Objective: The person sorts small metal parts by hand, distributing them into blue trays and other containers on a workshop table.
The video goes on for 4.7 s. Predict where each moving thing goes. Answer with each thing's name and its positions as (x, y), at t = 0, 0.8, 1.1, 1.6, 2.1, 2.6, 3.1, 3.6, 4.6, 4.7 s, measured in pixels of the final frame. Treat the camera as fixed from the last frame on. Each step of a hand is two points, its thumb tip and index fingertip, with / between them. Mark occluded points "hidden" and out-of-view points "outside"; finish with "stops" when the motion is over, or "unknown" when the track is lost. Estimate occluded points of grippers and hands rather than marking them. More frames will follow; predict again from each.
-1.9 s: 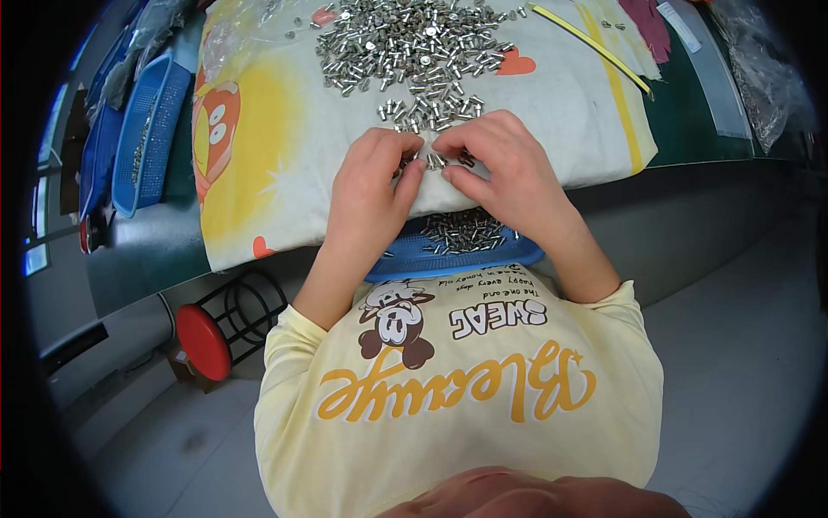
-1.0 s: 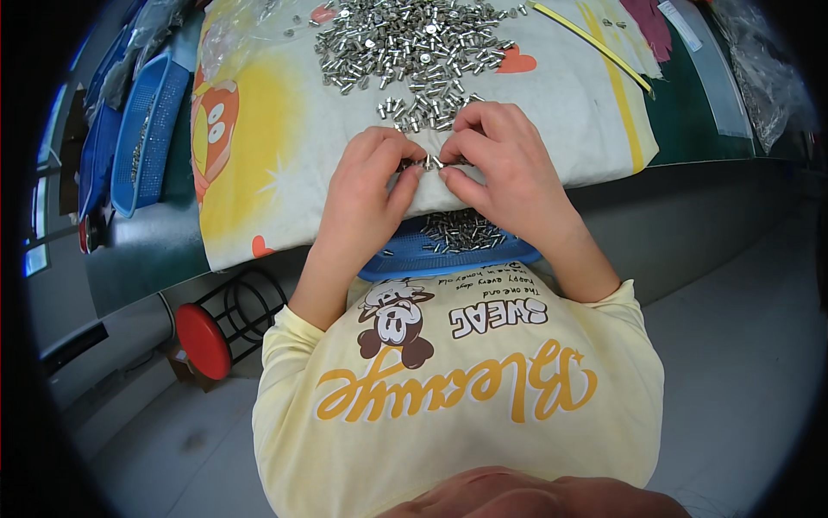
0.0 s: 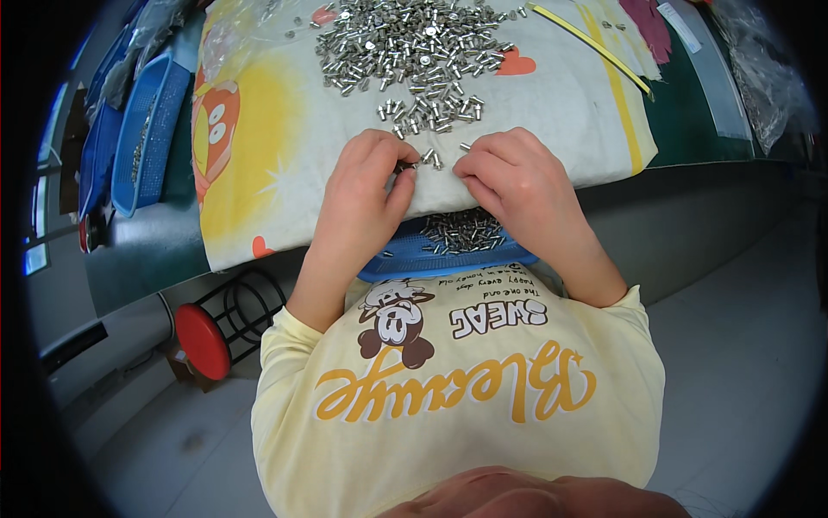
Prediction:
bunch of silver screws: (428, 159) (437, 165) (439, 166) (432, 166) (434, 166) (415, 175) (429, 169) (441, 165) (426, 175) (428, 177)
left hand: (408, 172)/(410, 158) (414, 176)/(418, 163) (417, 178)/(419, 163) (410, 179)/(417, 145) (417, 185)/(424, 134) (385, 186)/(394, 142) (400, 182)/(410, 139) (418, 179)/(425, 132) (411, 181)/(407, 133) (413, 186)/(409, 134)
right hand: (473, 180)/(466, 171) (458, 173)/(451, 142) (464, 178)/(454, 145) (466, 178)/(466, 159) (464, 175)/(473, 163) (439, 191)/(448, 175) (454, 187)/(464, 168) (468, 172)/(477, 158) (442, 184)/(452, 168) (443, 186)/(450, 164)

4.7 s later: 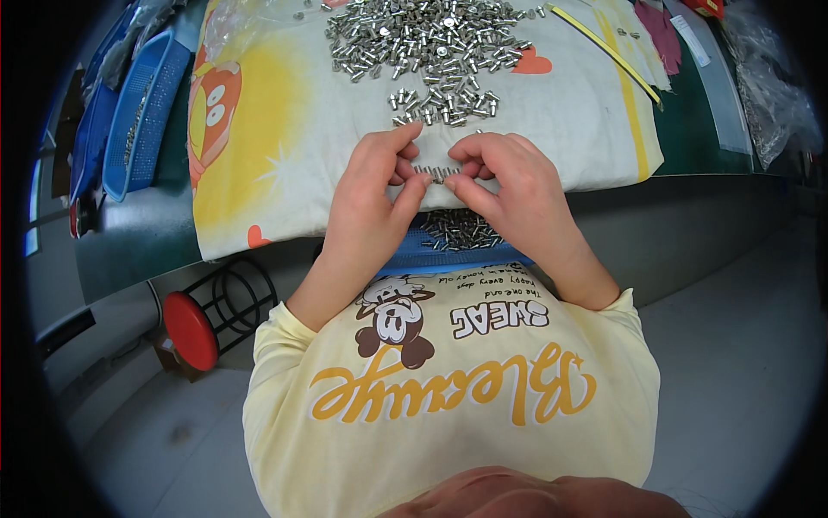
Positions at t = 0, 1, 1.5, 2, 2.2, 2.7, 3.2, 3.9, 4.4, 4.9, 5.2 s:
bunch of silver screws: hidden (437, 116) (440, 138) (441, 140) (441, 145) (447, 144) (442, 149) stops
left hand: (420, 180)/(420, 127) (415, 140)/(408, 97) (432, 156)/(429, 135) (429, 152)/(432, 132) (434, 161)/(433, 138) (433, 158)/(444, 138) (426, 153)/(428, 137) (408, 159)/(414, 135) (409, 152)/(423, 142) (415, 166)/(427, 110) (419, 170)/(425, 107)
right hand: (452, 183)/(461, 160) (470, 147)/(479, 117) (465, 147)/(468, 130) (465, 154)/(463, 129) (463, 157)/(458, 131) (467, 153)/(466, 131) (468, 162)/(473, 148) (459, 166)/(462, 142) stops

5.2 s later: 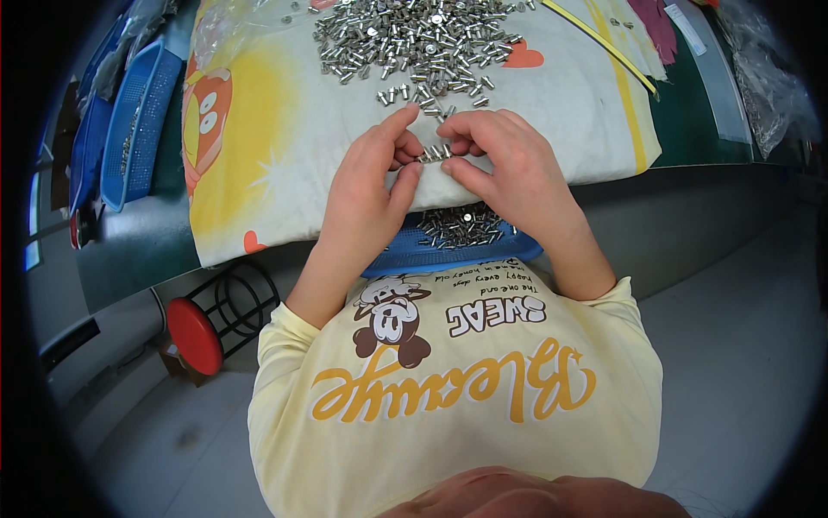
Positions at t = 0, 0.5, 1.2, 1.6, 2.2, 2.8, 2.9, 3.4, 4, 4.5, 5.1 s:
bunch of silver screws: (432, 153) (419, 161) (428, 162) (442, 153) (432, 157) (440, 168) (447, 176) hidden hidden hidden hidden
bunch of silver screws: hidden hidden hidden hidden hidden hidden hidden (437, 117) (435, 145) (430, 149) (431, 154)
left hand: (411, 169)/(414, 106) (390, 172)/(394, 115) (401, 174)/(406, 117) (419, 169)/(424, 113) (421, 162)/(411, 102) (426, 176)/(429, 114) (429, 184)/(439, 122) (415, 144)/(409, 81) (421, 158)/(434, 101) (412, 165)/(414, 109) (417, 170)/(425, 114)
right hand: (450, 164)/(451, 136) (443, 182)/(436, 149) (450, 178)/(441, 139) (462, 165)/(458, 128) (446, 165)/(449, 128) (449, 178)/(446, 152) (453, 186)/(454, 166) (461, 142)/(467, 113) (457, 151)/(450, 130) (452, 154)/(449, 138) (469, 163)/(465, 142)

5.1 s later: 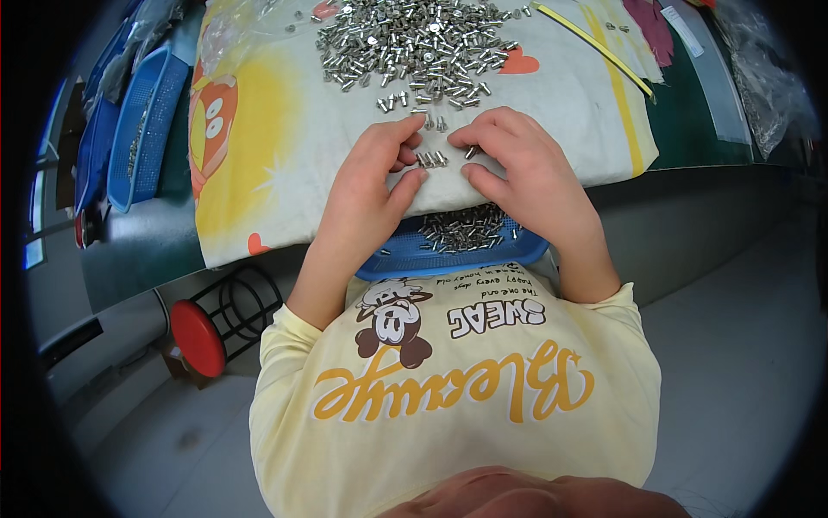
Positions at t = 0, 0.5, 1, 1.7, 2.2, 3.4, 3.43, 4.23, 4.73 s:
bunch of silver screws: hidden hidden hidden hidden hidden (432, 105) (432, 109) (428, 149) (428, 154)
left hand: (419, 175)/(425, 120) (419, 176)/(426, 119) (392, 177)/(392, 123) (406, 174)/(411, 123) (409, 166)/(398, 105) (415, 139)/(383, 68) (419, 139)/(389, 67) (414, 167)/(426, 107) (416, 162)/(428, 111)
right hand: (469, 168)/(465, 148) (454, 171)/(466, 155) (433, 181)/(447, 162) (448, 169)/(459, 148) (446, 157)/(459, 147) (459, 136)/(464, 92) (452, 136)/(456, 92) (451, 154)/(453, 137) (447, 161)/(452, 149)

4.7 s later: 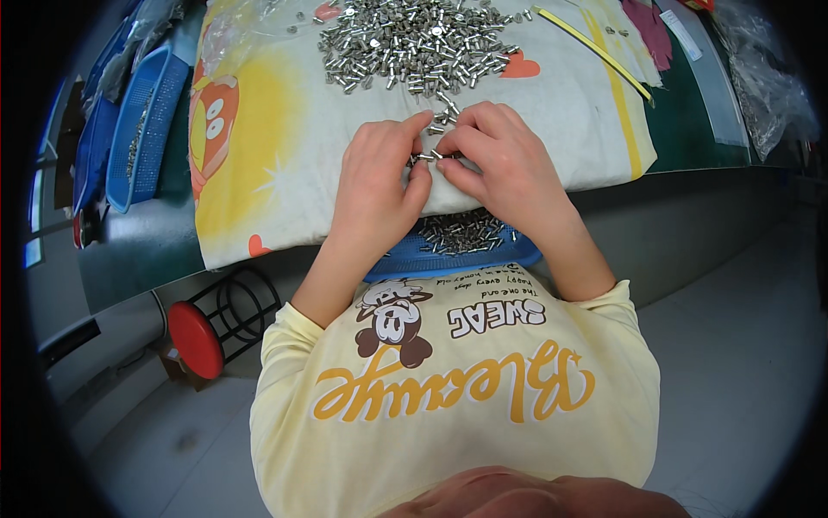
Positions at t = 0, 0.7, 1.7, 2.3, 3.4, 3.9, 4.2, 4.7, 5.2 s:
bunch of silver screws: (428, 157) (432, 161) (433, 170) (415, 172) (430, 170) (430, 173) (431, 173) stops
left hand: (416, 165)/(428, 114) (403, 177)/(408, 121) (392, 173)/(395, 111) (385, 174)/(383, 112) (412, 185)/(408, 118) (426, 190)/(418, 122) (420, 189)/(419, 123) (423, 189)/(424, 125) (421, 186)/(414, 122)
right hand: (447, 164)/(452, 152) (463, 170)/(463, 155) (460, 185)/(447, 154) (444, 187)/(430, 154) (457, 178)/(438, 150) (449, 177)/(441, 160) (451, 178)/(443, 161) (448, 180)/(442, 161) (449, 183)/(447, 152)

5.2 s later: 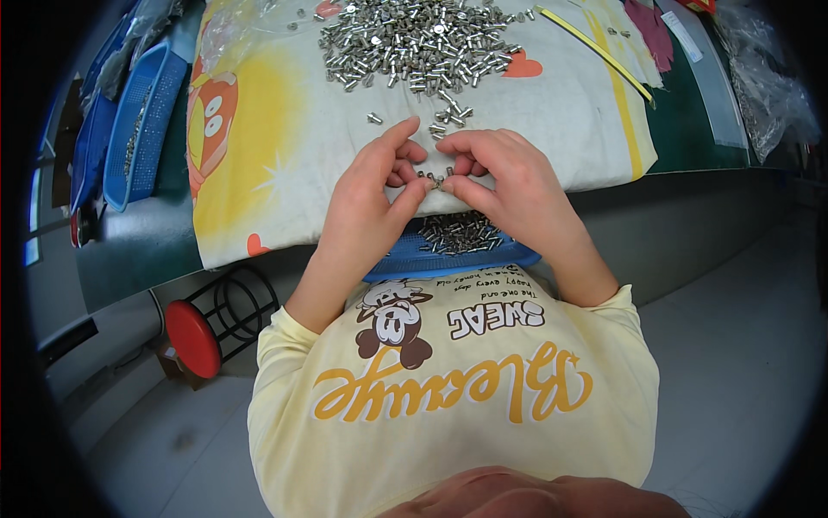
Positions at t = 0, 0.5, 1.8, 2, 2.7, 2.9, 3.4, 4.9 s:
bunch of silver screws: (435, 177) (433, 173) (457, 215) hidden hidden hidden hidden hidden
bunch of silver screws: (446, 122) (446, 122) (446, 122) (446, 122) (442, 149) (440, 157) (440, 152) (424, 167)
left hand: (422, 184)/(415, 120) (429, 193)/(433, 128) (446, 224)/(460, 159) (412, 167)/(402, 109) (436, 171)/(442, 118) (426, 175)/(437, 120) (423, 163)/(432, 101) (396, 179)/(404, 123)
right hand: (451, 181)/(449, 151) (465, 180)/(462, 165) (474, 214)/(468, 193) (475, 159)/(478, 119) (464, 158)/(460, 140) (460, 173)/(470, 155) (466, 148)/(458, 134) (449, 181)/(456, 167)

